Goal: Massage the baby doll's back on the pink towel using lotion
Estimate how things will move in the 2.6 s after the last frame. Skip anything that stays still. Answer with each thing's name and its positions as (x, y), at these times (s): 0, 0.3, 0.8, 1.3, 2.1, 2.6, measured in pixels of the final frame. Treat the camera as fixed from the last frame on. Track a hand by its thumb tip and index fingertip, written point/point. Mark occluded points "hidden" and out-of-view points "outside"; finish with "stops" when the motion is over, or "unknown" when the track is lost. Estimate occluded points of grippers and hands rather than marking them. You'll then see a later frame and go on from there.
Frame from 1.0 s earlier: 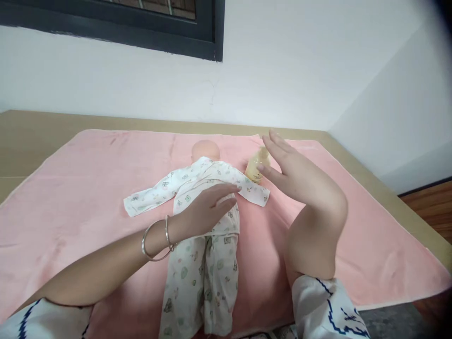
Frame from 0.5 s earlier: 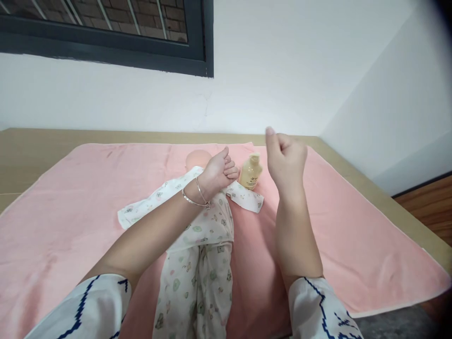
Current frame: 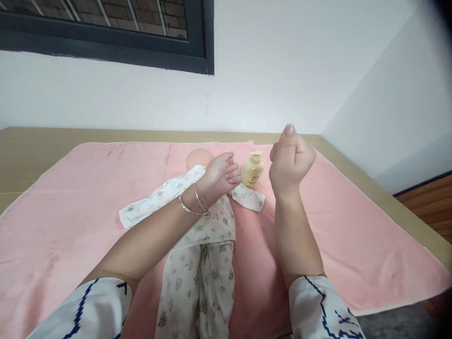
left hand: (234, 154)/(223, 165) (235, 154)/(224, 164) (233, 154)/(224, 164) (226, 152)/(231, 159) (218, 146)/(239, 150) (211, 148)/(235, 155)
right hand: (293, 128)/(268, 152) (292, 127)/(276, 157) (273, 121)/(279, 152) (269, 125)/(272, 147) (258, 168)/(248, 161) (256, 160)/(249, 154)

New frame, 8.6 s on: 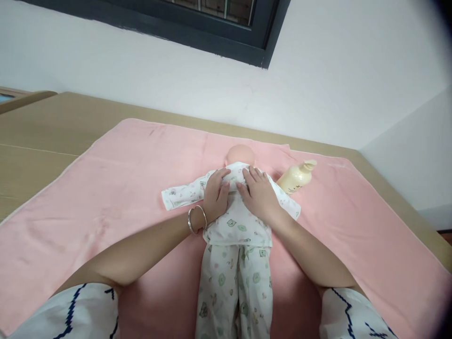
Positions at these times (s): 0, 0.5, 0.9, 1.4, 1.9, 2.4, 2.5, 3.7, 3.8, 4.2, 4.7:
left hand: (227, 182)/(231, 172) (225, 182)/(231, 174) (225, 181)/(231, 173) (226, 182)/(232, 174) (227, 182)/(233, 174) (229, 185)/(234, 174) (229, 185)/(234, 175) (237, 183)/(232, 171) (238, 187)/(232, 172) (236, 181)/(233, 171) (237, 183)/(238, 176)
right hand: (238, 184)/(242, 171) (238, 193)/(240, 176) (240, 186)/(248, 170) (240, 187)/(243, 172) (239, 189)/(243, 174) (237, 189)/(232, 176) (237, 189)/(235, 175) (241, 192)/(242, 180) (244, 189)/(243, 178) (241, 194)/(241, 180) (243, 192)/(243, 177)

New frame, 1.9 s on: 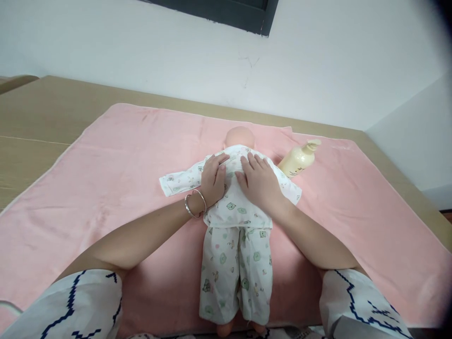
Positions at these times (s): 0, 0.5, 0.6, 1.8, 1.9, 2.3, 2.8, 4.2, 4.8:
left hand: (224, 164)/(231, 157) (227, 168)/(232, 157) (226, 168)/(233, 157) (235, 166)/(230, 154) (237, 170)/(230, 155) (234, 165)/(231, 154) (236, 166)/(237, 160) (236, 172)/(239, 160) (239, 175)/(242, 163)
right hand: (238, 172)/(241, 157) (235, 172)/(230, 159) (235, 172)/(233, 158) (240, 175)/(240, 163) (243, 171)/(241, 161) (240, 177)/(240, 164) (242, 175)/(242, 160) (241, 166)/(243, 150) (243, 164)/(241, 157)

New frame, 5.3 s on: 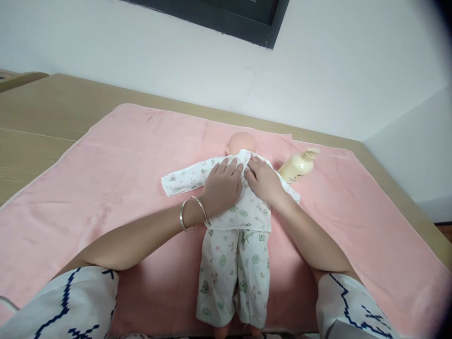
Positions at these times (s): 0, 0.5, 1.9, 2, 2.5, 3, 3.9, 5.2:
left hand: (240, 177)/(242, 164) (240, 179)/(242, 166) (237, 171)/(241, 162) (238, 175)/(240, 163) (234, 167)/(239, 166) (234, 168)/(240, 163) (238, 174)/(242, 164) (233, 172)/(235, 161)
right hand: (246, 170)/(242, 162) (246, 171)/(240, 163) (240, 183)/(239, 166) (243, 179)/(240, 166) (240, 184)/(238, 169) (237, 182)/(237, 168) (245, 173)/(242, 163) (241, 176)/(239, 160)

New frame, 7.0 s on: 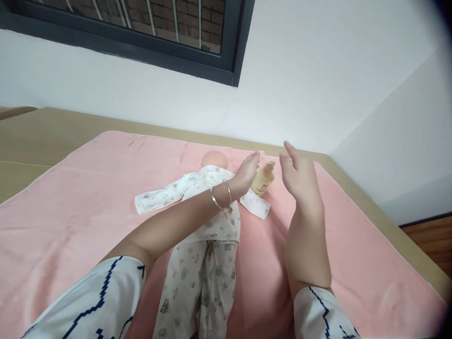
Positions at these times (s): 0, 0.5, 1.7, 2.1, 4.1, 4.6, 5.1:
left hand: (256, 152)/(264, 153) (247, 154)/(258, 161) (172, 158)/(188, 156) (186, 172)/(202, 176) unknown
right hand: (282, 155)/(280, 144) (271, 169)/(266, 169) (241, 175)/(248, 171) (148, 262)/(165, 188) unknown

